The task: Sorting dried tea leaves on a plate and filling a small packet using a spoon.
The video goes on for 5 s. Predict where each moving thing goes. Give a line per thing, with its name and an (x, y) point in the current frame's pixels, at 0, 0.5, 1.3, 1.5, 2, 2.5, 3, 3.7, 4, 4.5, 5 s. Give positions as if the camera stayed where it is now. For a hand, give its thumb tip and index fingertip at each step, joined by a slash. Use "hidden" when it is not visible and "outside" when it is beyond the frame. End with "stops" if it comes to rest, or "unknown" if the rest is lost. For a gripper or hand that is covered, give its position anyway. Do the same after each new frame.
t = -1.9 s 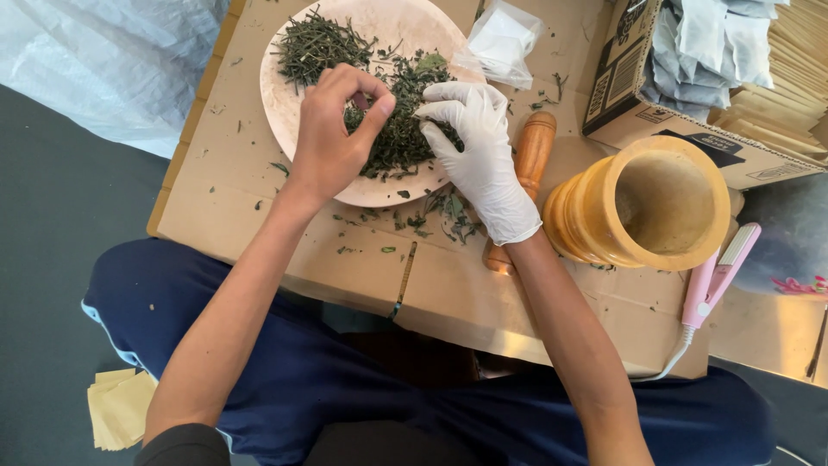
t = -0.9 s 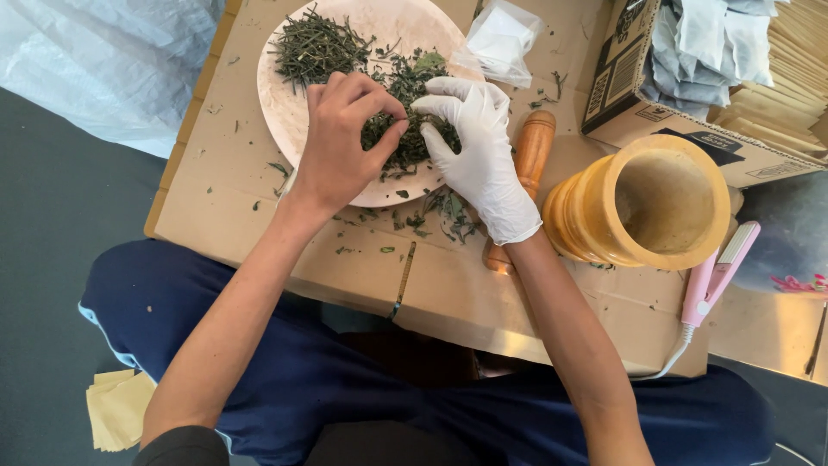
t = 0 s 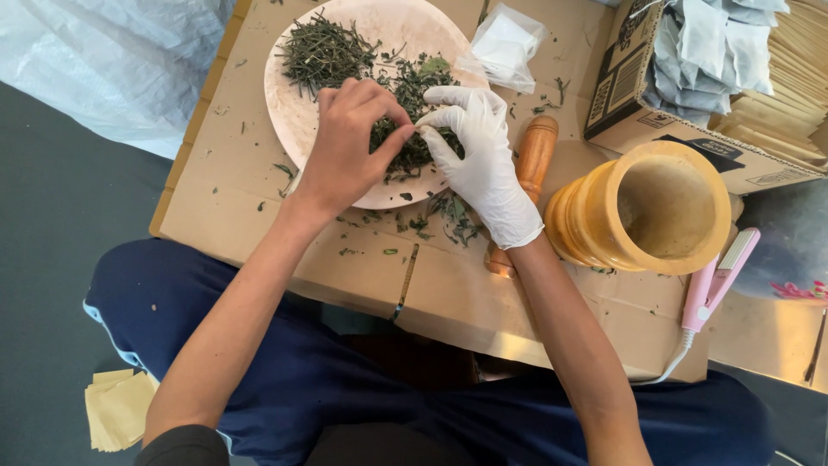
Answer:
left hand: (417, 131)/(408, 131) (318, 30)/(312, 39) (413, 120)/(408, 102) (413, 120)/(415, 112) (411, 123)/(411, 125) (317, 21)/(318, 29) (386, 159)/(385, 120) (419, 133)/(408, 110) (404, 112)/(396, 108) (392, 101)/(386, 99) (414, 115)/(405, 112)
right hand: (429, 128)/(423, 125) (476, 127)/(443, 87) (426, 131)/(434, 131) (427, 122)/(431, 122) (433, 116)/(426, 119) (451, 119)/(429, 111) (414, 147)/(403, 127) (427, 123)/(423, 114) (437, 121)/(428, 111) (438, 120)/(421, 103) (425, 119)/(421, 111)

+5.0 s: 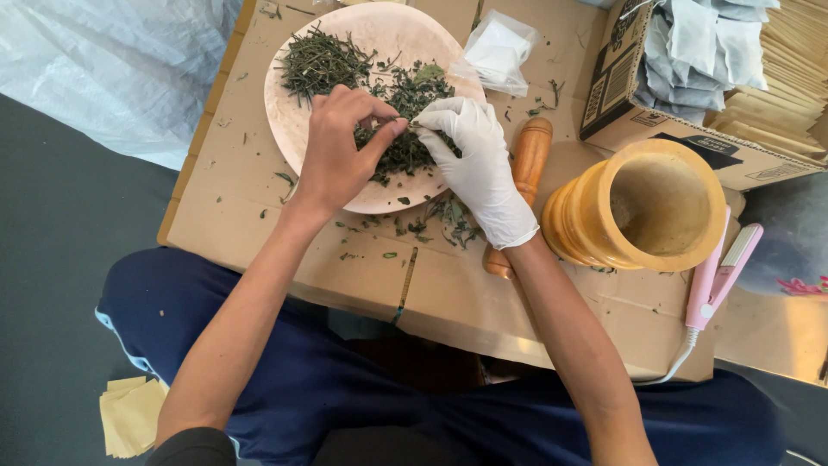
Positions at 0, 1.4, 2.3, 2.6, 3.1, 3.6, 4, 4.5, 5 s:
left hand: (406, 122)/(397, 119) (401, 119)/(397, 115) (380, 167)/(378, 147) (383, 131)/(392, 125) (382, 128)/(380, 119) (384, 118)/(381, 121) (402, 140)/(396, 134) (389, 127)/(387, 126) (393, 137)/(390, 131)
right hand: (419, 125)/(414, 118) (429, 125)/(424, 113) (406, 161)/(393, 124) (413, 135)/(409, 114) (433, 122)/(425, 106) (429, 125)/(420, 107) (413, 130)/(403, 109) (416, 131)/(405, 104) (428, 122)/(417, 113)

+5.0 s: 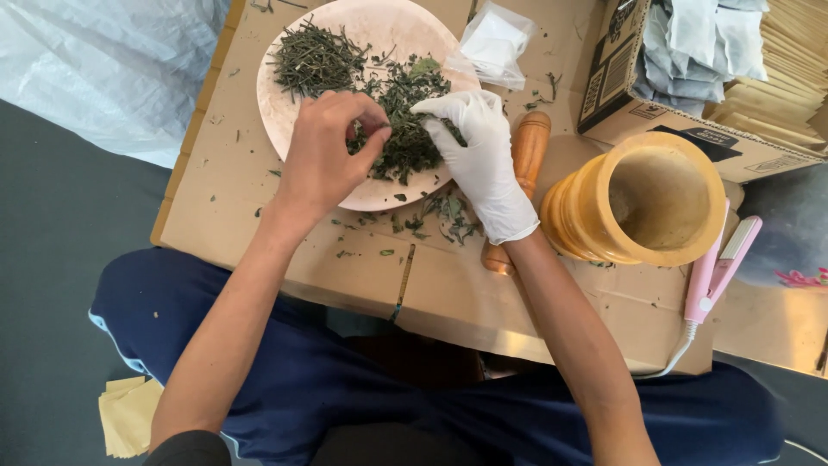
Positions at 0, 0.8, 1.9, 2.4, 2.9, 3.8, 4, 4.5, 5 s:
left hand: (388, 133)/(385, 127) (370, 108)/(372, 106) (385, 119)/(382, 112) (390, 124)/(378, 117) (389, 114)/(376, 110) (383, 139)/(385, 134) (384, 135)/(384, 129) (382, 154)/(382, 110) (382, 122)/(385, 108)
right hand: (423, 118)/(412, 109) (413, 123)/(406, 119) (440, 122)/(422, 96) (444, 117)/(422, 89) (425, 119)/(409, 81) (440, 120)/(420, 90) (440, 115)/(420, 87) (403, 163)/(396, 97) (435, 125)/(410, 99)

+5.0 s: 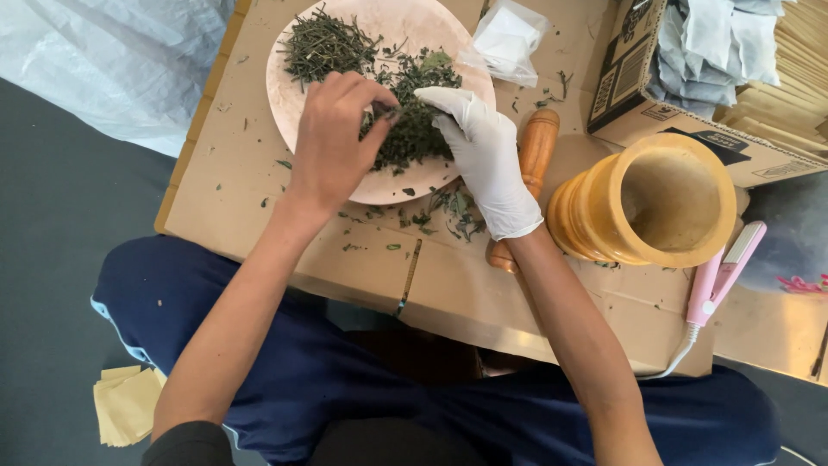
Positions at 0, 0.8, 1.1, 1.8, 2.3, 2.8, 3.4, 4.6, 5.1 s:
clear plastic bag of empty tea sachets: (506, 40) (506, 40) (506, 40) (522, 38) (520, 31) (528, 43) (532, 42) (506, 41) (506, 41)
small white tea sachet: hidden hidden hidden hidden hidden hidden (534, 30) (401, 107) (423, 112)
left hand: (393, 116)/(398, 101) (383, 91)/(387, 62) (408, 63)/(380, 94) (501, 44)/(498, 42) (504, 66)/(499, 51) (498, 57)/(494, 58) (527, 36)/(515, 38) (415, 126)/(394, 109) (403, 119)/(406, 118)
right hand: (446, 120)/(423, 93) (469, 138)/(420, 100) (484, 116)/(463, 107) (500, 95)/(517, 46) (498, 100)/(514, 47) (511, 105)/(525, 43) (488, 88)/(510, 57) (419, 125)/(432, 122) (411, 134)/(410, 126)

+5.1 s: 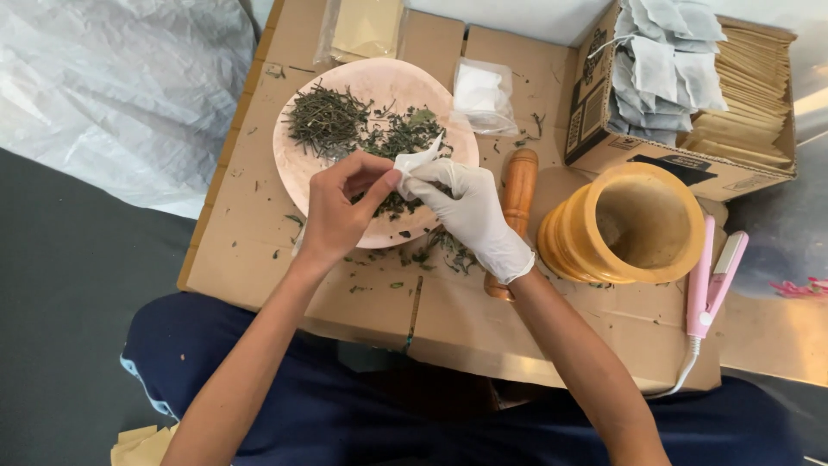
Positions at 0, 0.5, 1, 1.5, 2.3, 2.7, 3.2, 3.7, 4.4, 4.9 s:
small white tea sachet: (414, 164) (413, 159) (400, 171) (409, 184) (317, 146) (324, 146) (315, 148) (368, 166) (385, 170) (397, 170)
clear plastic spoon: (303, 233) (303, 233) (303, 233) (303, 233) hidden hidden (331, 212) (429, 190) (468, 192) (442, 199)
left hand: (397, 172)/(400, 171) (412, 190)/(401, 179) (402, 195)/(394, 201) (417, 196)/(420, 158) (344, 152)/(325, 115) (354, 151)/(335, 115) (343, 151)/(323, 118) (391, 175)/(376, 134) (400, 187)/(388, 146) (408, 187)/(398, 150)
right hand: (405, 183)/(404, 177) (411, 179)/(413, 178) (424, 180)/(425, 178) (418, 179)/(422, 169) (399, 195)/(381, 191) (328, 222)/(324, 221) (350, 244)/(318, 231) (471, 217)/(464, 193) (502, 214)/(487, 219) (484, 189)/(467, 170)

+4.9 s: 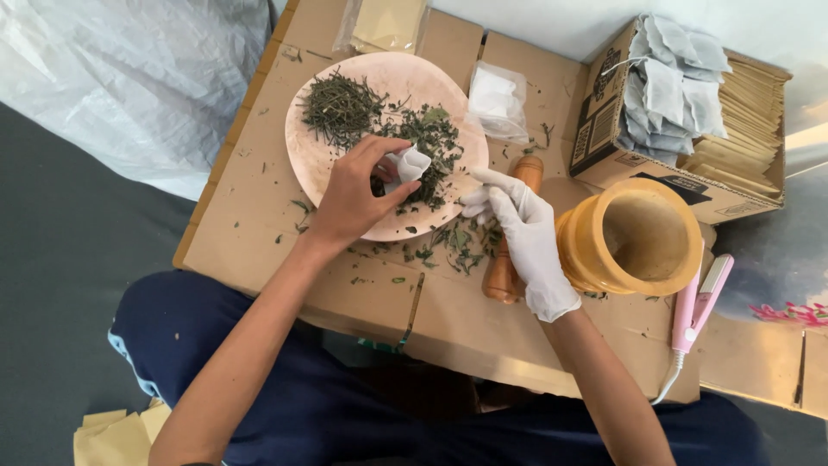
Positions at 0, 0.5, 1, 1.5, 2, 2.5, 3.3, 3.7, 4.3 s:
clear plastic spoon: (453, 198) (473, 163) (475, 161) (460, 164) (468, 146) (450, 182) (467, 162) (465, 156) (477, 176)
right hand: (493, 192)/(478, 172) (530, 178)/(505, 159) (531, 191)/(508, 168) (517, 202)/(494, 178) (519, 176)/(498, 154) (483, 185)/(464, 181) (526, 180)/(501, 160) (525, 193)/(500, 166) (538, 205)/(511, 191)

